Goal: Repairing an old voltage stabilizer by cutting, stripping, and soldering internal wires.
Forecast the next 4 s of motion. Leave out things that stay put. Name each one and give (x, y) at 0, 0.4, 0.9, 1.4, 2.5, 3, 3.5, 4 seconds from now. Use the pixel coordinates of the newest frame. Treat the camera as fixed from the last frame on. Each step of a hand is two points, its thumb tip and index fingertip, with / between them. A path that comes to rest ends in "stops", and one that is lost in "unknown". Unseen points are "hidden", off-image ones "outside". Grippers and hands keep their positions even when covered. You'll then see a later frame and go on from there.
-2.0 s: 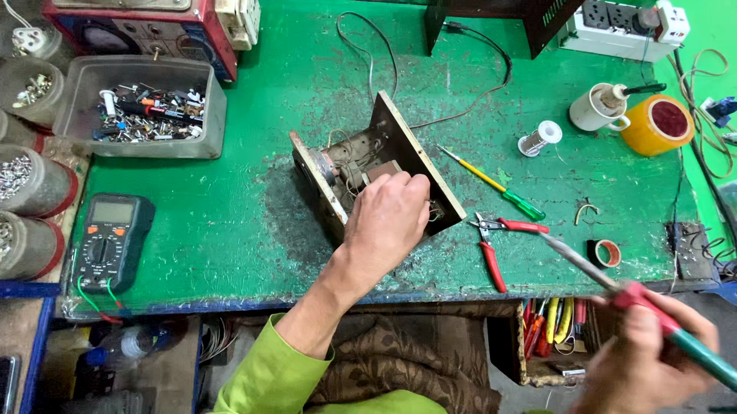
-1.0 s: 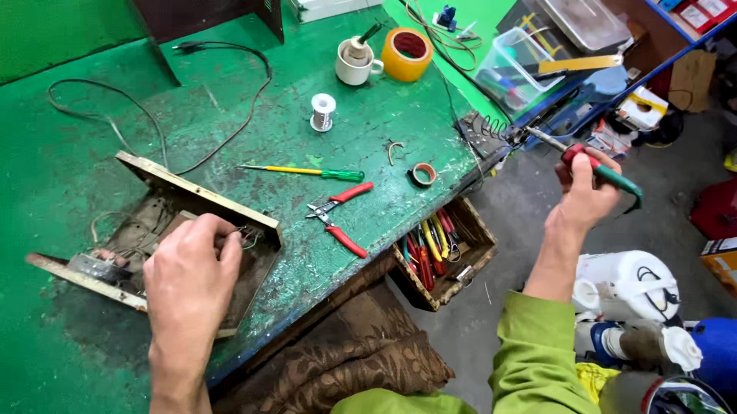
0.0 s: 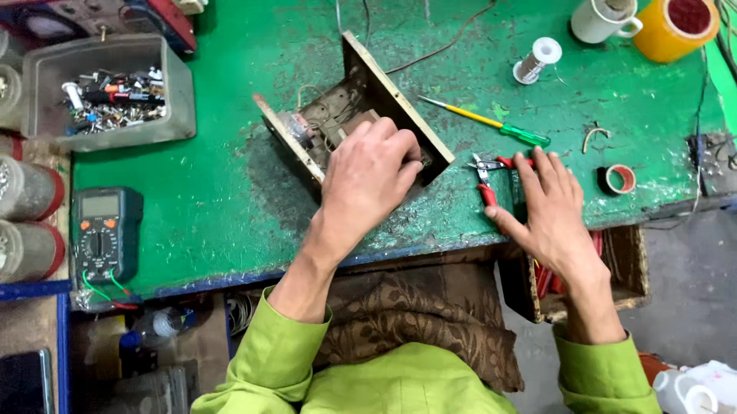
red-handled wire cutters: (489, 178) (511, 175) (460, 193) (481, 194) (439, 195) (442, 194) (436, 192) (435, 193)
right hand: (485, 213)/(517, 157) (508, 194)/(517, 152) (464, 207)/(471, 162) (475, 205)/(485, 163) (428, 204)/(446, 169) (435, 204)/(450, 174) (426, 207)/(453, 169) (427, 206)/(447, 174)

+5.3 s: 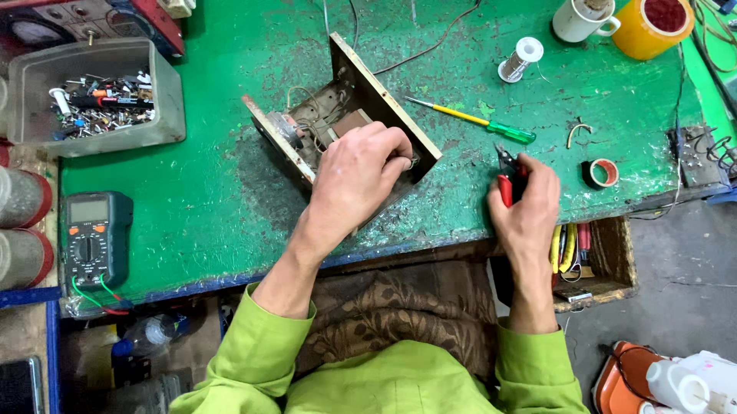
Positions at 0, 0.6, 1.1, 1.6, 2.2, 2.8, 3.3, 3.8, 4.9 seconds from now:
small dark green screwdriver: hidden hidden hidden hidden hidden outside outside outside (442, 205)
left hand: (406, 161)/(402, 159) (404, 159)/(403, 156) (404, 163)/(401, 160) (403, 163)/(399, 159) (400, 164)/(399, 159) (409, 160)/(399, 163) (406, 166)/(397, 164) (386, 161)/(395, 164) (392, 167)/(392, 158)
right hand: (498, 186)/(521, 156) (490, 184)/(513, 152) (477, 188)/(493, 161) (431, 198)/(428, 176) (447, 207)/(442, 194) (640, 16)/(666, 3) outside outside (444, 219)/(466, 224)

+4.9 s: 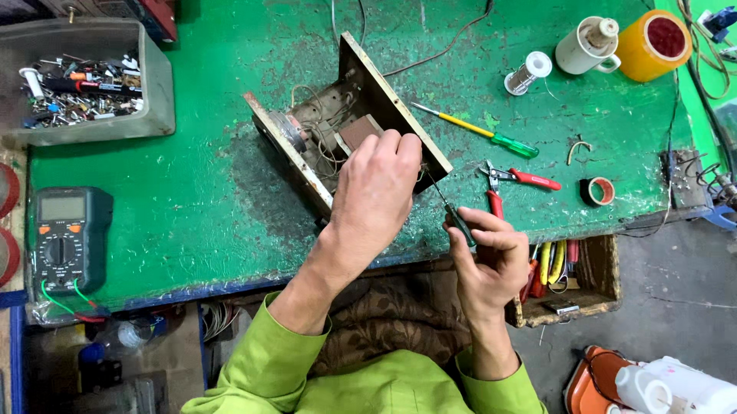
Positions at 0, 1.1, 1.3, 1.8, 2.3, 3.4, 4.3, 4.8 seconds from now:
small dark green screwdriver: (454, 216) (460, 216) (465, 214) (455, 215) (467, 219) (621, 8) stops
left hand: (403, 174)/(406, 165) (415, 171)/(409, 166) (412, 170)/(410, 167) (404, 168)/(411, 167) (403, 170)/(413, 168) (417, 167)/(414, 172) (393, 165)/(405, 167) (396, 166)/(407, 168)
right hand: (455, 230)/(477, 236) (459, 230)/(482, 236) (465, 230)/(489, 236) (456, 229)/(480, 235) (470, 234)/(497, 241) (664, 14)/outside outside outside

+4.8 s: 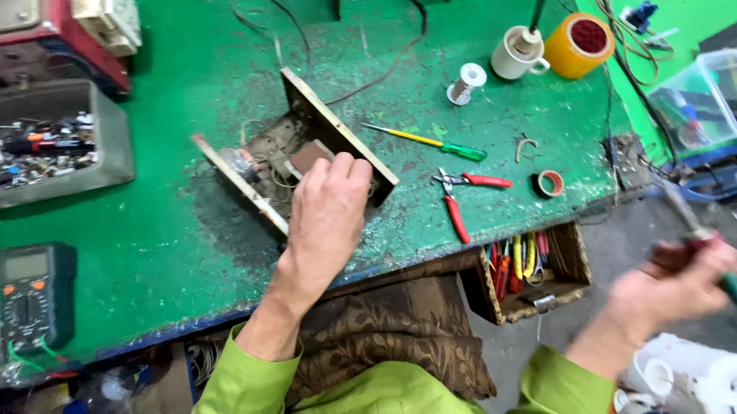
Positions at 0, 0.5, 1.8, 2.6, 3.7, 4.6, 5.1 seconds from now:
red and green soldering iron: (702, 241) (553, 151) (548, 155) (452, 226) (451, 224) (467, 231) (493, 240)
left hand: (349, 185)/(359, 186) (366, 190)/(362, 185) (349, 186)/(362, 183) (355, 185)/(362, 182) (357, 183)/(363, 182) (353, 186)/(363, 185) (348, 187)/(363, 187)
right hand: (709, 243)/(707, 246) (561, 151)/(572, 149) (556, 153)/(568, 151) (450, 233)/(481, 220) (450, 231)/(477, 221) (470, 240)/(497, 231) (503, 251)/(525, 241)

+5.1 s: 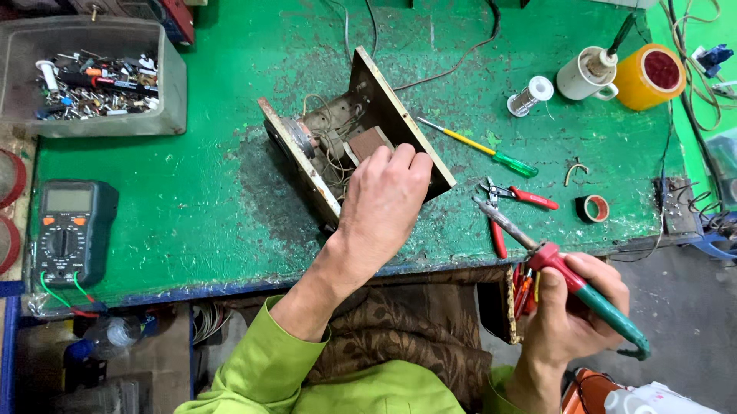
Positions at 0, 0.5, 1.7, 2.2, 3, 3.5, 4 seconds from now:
red and green soldering iron: (548, 258) (655, 291) outside outside hidden hidden hidden
open voltage stabilizer chassis: (356, 145) (356, 145) (356, 145) (356, 145) (354, 155) (360, 159) (356, 170)
left hand: (399, 178)/(415, 180) (398, 179)/(416, 179) (434, 197)/(420, 182) (436, 193)/(423, 180) (242, 100)/(251, 85) (257, 106)/(271, 100) (239, 146)/(255, 147)
right hand: (554, 270)/(577, 264) (667, 296)/(682, 297) outside outside (384, 277)/(390, 261) (344, 269)/(364, 254) (381, 262)/(386, 252)

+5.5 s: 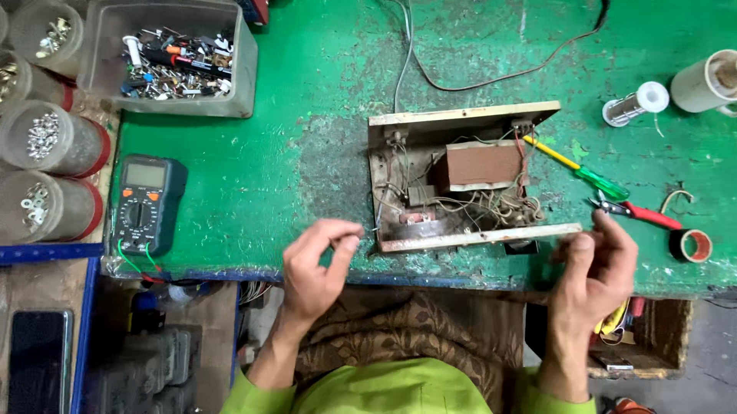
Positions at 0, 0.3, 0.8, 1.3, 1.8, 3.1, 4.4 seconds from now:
grey insulated wire: (379, 213) (378, 205) (376, 200) (373, 202) (372, 205) (348, 188) (349, 192)
left hand: (353, 238)/(358, 232) (364, 239)/(367, 235) (361, 232)/(368, 225) (346, 228)/(362, 223) (351, 228)/(358, 219) (305, 226)/(310, 218) (327, 218)/(327, 213)
right hand: (589, 234)/(600, 216) (578, 234)/(580, 217) (581, 239)/(575, 222) (575, 235)/(571, 219) (576, 233)/(566, 218) (574, 231)/(562, 215) (567, 235)/(560, 219)

